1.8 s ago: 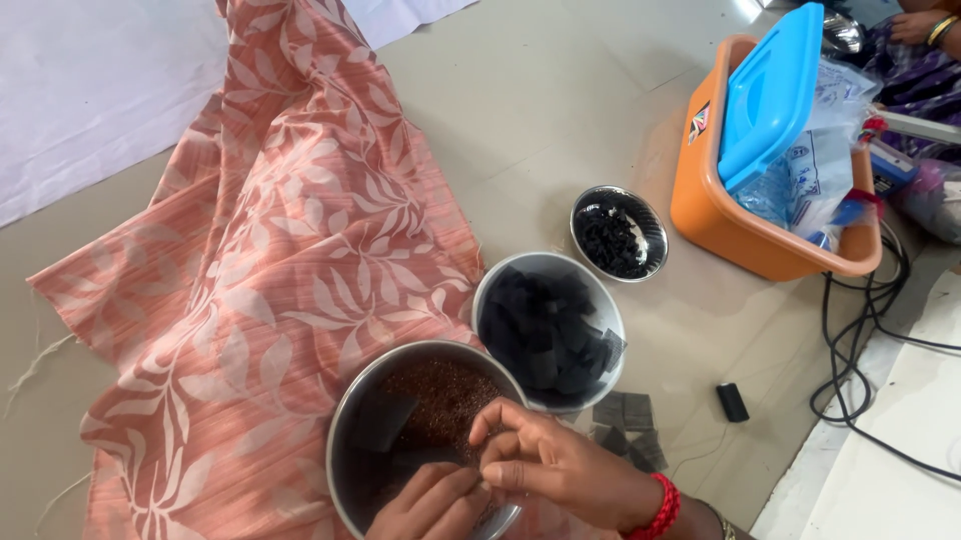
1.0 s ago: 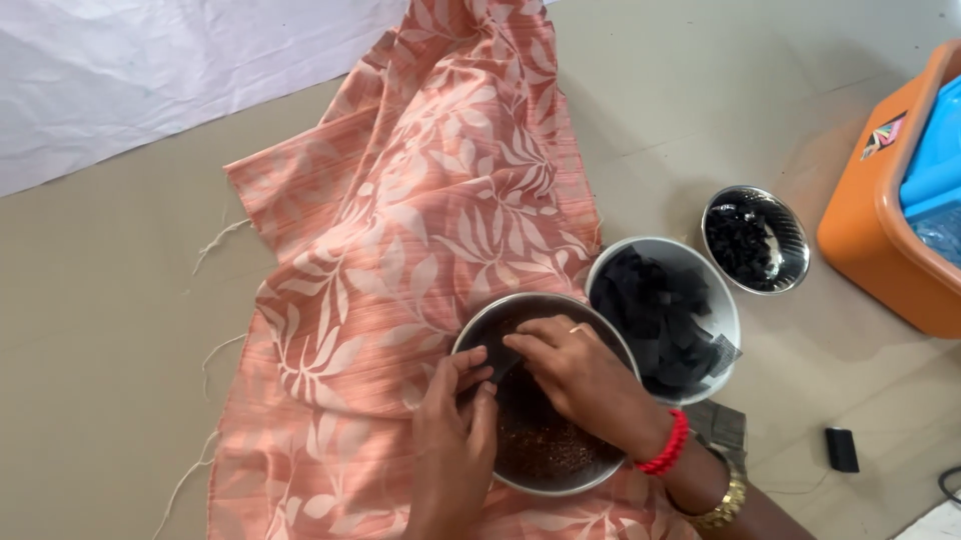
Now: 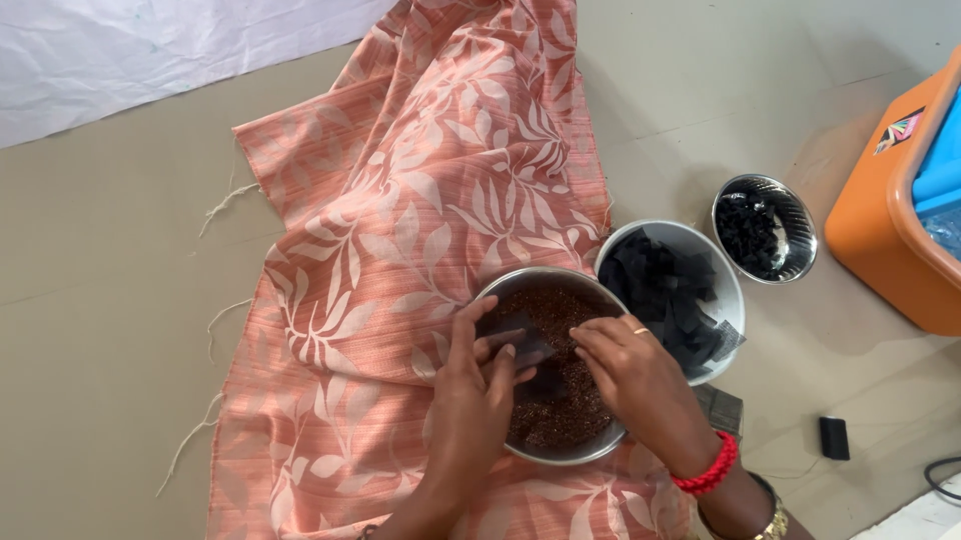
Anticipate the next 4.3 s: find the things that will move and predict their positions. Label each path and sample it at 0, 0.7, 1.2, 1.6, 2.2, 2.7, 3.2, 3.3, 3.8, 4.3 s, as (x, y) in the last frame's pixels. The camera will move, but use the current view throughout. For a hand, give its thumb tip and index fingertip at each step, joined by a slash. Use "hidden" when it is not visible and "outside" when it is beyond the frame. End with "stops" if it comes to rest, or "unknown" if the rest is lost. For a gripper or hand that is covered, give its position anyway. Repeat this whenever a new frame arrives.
sheer black fabric square: (521, 347) (565, 370) (557, 376) (557, 371) (560, 374) (553, 370) (554, 373) (555, 372) (558, 361) (559, 370)
left hand: (507, 349)/(497, 296) (542, 370)/(559, 348) (550, 378)/(567, 351) (553, 379)/(567, 352) (540, 365)/(552, 352) (537, 363)/(550, 345) (538, 363)/(553, 349) (541, 364)/(553, 352) (547, 362)/(565, 362) (547, 376)/(566, 374)
right hand: (584, 354)/(575, 329) (604, 363)/(591, 354) (591, 386)/(580, 359) (583, 412)/(576, 379) (596, 378)/(587, 354) (586, 374)/(583, 362) (581, 401)/(569, 369) (573, 409)/(567, 379) (579, 373)/(577, 362) (581, 379)/(584, 369)

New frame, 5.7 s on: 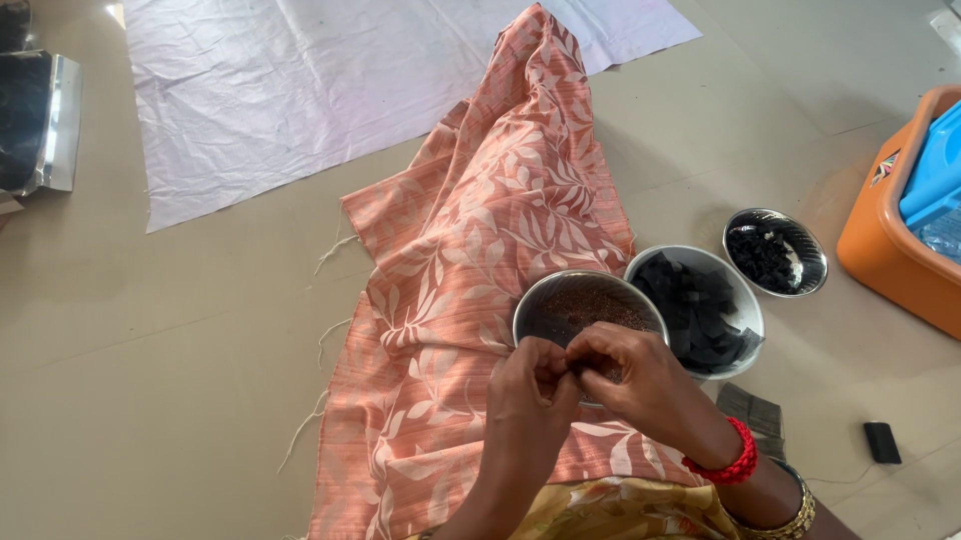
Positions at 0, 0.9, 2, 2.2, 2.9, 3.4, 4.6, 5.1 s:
sheer black fabric square: (574, 366) (574, 370) (556, 382) (559, 386) (573, 384) (584, 383) (588, 370) (597, 373)
left hand: (572, 377)/(562, 360) (565, 371)/(566, 364) (552, 380)/(553, 375) (551, 384)/(551, 379) (556, 383)/(545, 372) (585, 404)/(576, 405) (581, 383)/(576, 374) (584, 397)/(590, 389)
right hand: (582, 374)/(573, 360) (585, 371)/(567, 368) (570, 407)/(558, 379) (575, 405)/(570, 392) (571, 404)/(553, 356) (596, 383)/(586, 370) (600, 366)/(600, 353) (608, 364)/(603, 353)

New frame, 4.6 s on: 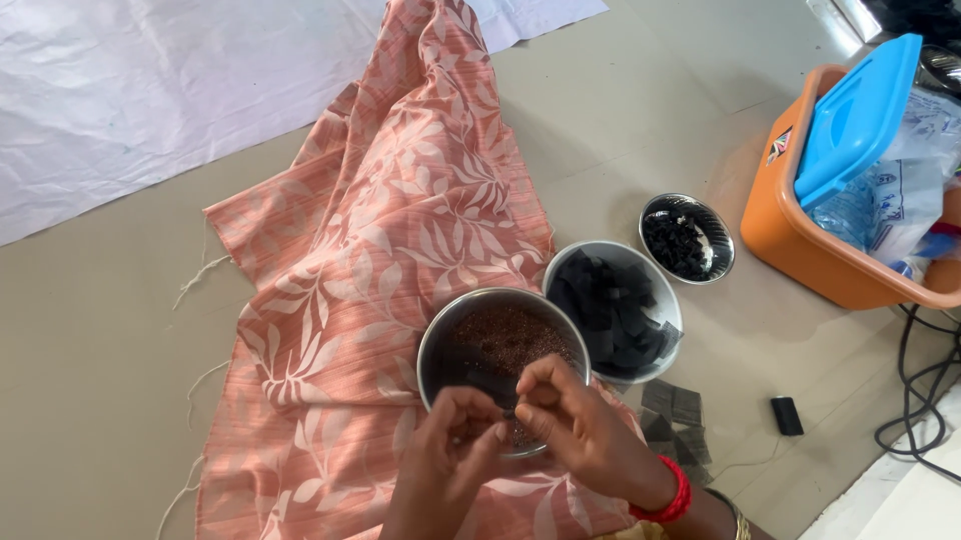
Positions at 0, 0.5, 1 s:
sheer black fabric square: (509, 415) (519, 420) (692, 235)
left hand: (502, 430)/(496, 417) (505, 447)/(512, 437) (454, 409)/(457, 399)
right hand: (521, 413)/(521, 396) (530, 411)/(524, 396) (685, 235)/(696, 226)

